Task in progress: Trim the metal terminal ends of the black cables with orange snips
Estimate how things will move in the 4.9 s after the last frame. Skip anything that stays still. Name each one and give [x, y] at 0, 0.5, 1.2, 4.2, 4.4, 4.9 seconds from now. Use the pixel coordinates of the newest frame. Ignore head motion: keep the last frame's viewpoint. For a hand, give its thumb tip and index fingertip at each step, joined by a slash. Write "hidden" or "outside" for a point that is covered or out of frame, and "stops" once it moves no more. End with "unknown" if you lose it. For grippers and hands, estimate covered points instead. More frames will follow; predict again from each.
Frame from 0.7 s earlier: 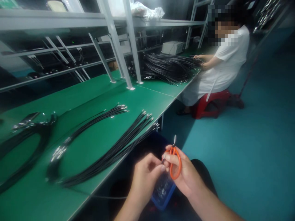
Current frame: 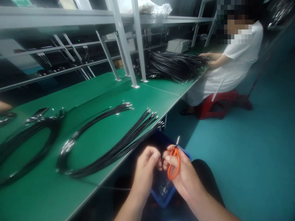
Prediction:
orange snips: [174, 160] [173, 160] [168, 152] hidden [160, 144] [161, 146]
black cable with metal terminal: [116, 188] [116, 189] hidden hidden hidden [100, 188]
right hand: [166, 156]/[170, 150] [164, 156]/[169, 149] [156, 152]/[163, 147] unknown

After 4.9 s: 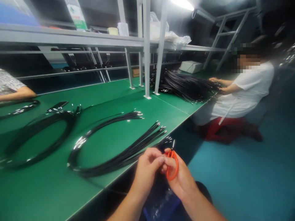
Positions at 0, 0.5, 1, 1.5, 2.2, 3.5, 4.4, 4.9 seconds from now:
orange snips: [172, 163] [172, 162] [173, 161] [173, 160] [175, 162] [174, 181] [175, 186] [173, 184]
black cable with metal terminal: [113, 191] [113, 190] [113, 189] [116, 187] [114, 188] [123, 178] stops
left hand: [165, 158]/[162, 160] [159, 157]/[159, 158] [155, 158]/[160, 152] [159, 161]/[162, 163] [160, 160]/[158, 164] [160, 159]/[161, 161] [158, 160]/[159, 160] [159, 161]/[159, 163]
right hand: [164, 157]/[167, 151] [166, 156]/[168, 151] [166, 155]/[169, 150] [165, 153]/[168, 148] [166, 156]/[170, 148] [162, 169]/[164, 170] [162, 176]/[166, 177] [162, 171]/[165, 174]

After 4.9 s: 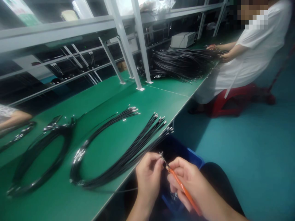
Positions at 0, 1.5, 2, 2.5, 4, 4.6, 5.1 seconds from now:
orange snips: [180, 185] [189, 181] [188, 176] [194, 169] [198, 162] [188, 166] [190, 165]
black cable with metal terminal: [123, 191] [110, 205] [110, 205] [125, 205] [136, 198] [131, 198] [127, 199]
left hand: [161, 160]/[162, 162] [159, 163]/[159, 166] [160, 165]/[160, 169] [177, 175]/[179, 176] [179, 163]/[182, 168] [178, 156]/[176, 160] [172, 154]/[173, 159]
right hand: [165, 172]/[169, 174] [178, 194]/[171, 178] [174, 182]/[170, 174] [179, 165]/[182, 155] [186, 153]/[192, 146] [175, 158]/[182, 149] [178, 158]/[182, 150]

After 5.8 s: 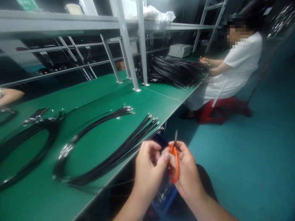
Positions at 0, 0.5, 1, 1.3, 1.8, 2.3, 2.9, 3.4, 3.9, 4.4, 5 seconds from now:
orange snips: [175, 160] [175, 158] [174, 155] [172, 155] [173, 155] [165, 159] [168, 159] [167, 157] [173, 179] [169, 177] [170, 176]
black cable with metal terminal: [118, 184] [113, 192] [111, 190] [112, 191] [108, 193] [104, 196] [105, 191] [109, 190] [104, 188] [110, 183] [112, 184]
left hand: [165, 153]/[161, 151] [160, 149]/[161, 154] [156, 150]/[157, 150] [162, 157]/[161, 158] [160, 156]/[156, 160] [159, 158]/[157, 160] [148, 151]/[154, 147] [158, 154]/[159, 156] [150, 151]/[149, 151] [154, 154]/[153, 153] [156, 153]/[155, 153]
right hand: [164, 152]/[172, 144] [165, 151]/[168, 146] [166, 148]/[168, 144] [163, 147]/[167, 143] [162, 147]/[169, 140] [160, 155]/[159, 148] [165, 156]/[164, 148] [162, 154]/[163, 147] [158, 178]/[161, 167] [152, 169]/[156, 166] [155, 166]/[160, 168]

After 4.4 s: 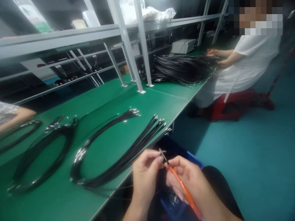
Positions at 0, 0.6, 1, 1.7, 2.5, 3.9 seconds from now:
orange snips: [180, 182] [181, 181] [184, 184] [185, 183] [182, 161] [189, 177]
black cable with metal terminal: [120, 188] [123, 188] [122, 189] [123, 189] [126, 195] [111, 198]
left hand: [163, 157]/[162, 157] [164, 156]/[163, 156] [162, 156]/[161, 155] [163, 158]/[163, 158] [168, 161]/[171, 164] [165, 162]/[163, 165]
right hand: [161, 174]/[165, 170] [164, 170]/[169, 172] [166, 180]/[172, 178] [170, 175]/[175, 168] [169, 153]/[176, 147] [173, 177]/[174, 175]

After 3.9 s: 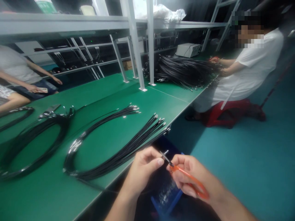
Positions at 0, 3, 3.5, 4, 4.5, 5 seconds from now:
orange snips: [186, 176] hidden hidden [196, 169] [182, 168] [180, 162]
black cable with metal terminal: [107, 191] hidden hidden [106, 201] [114, 193] [113, 189]

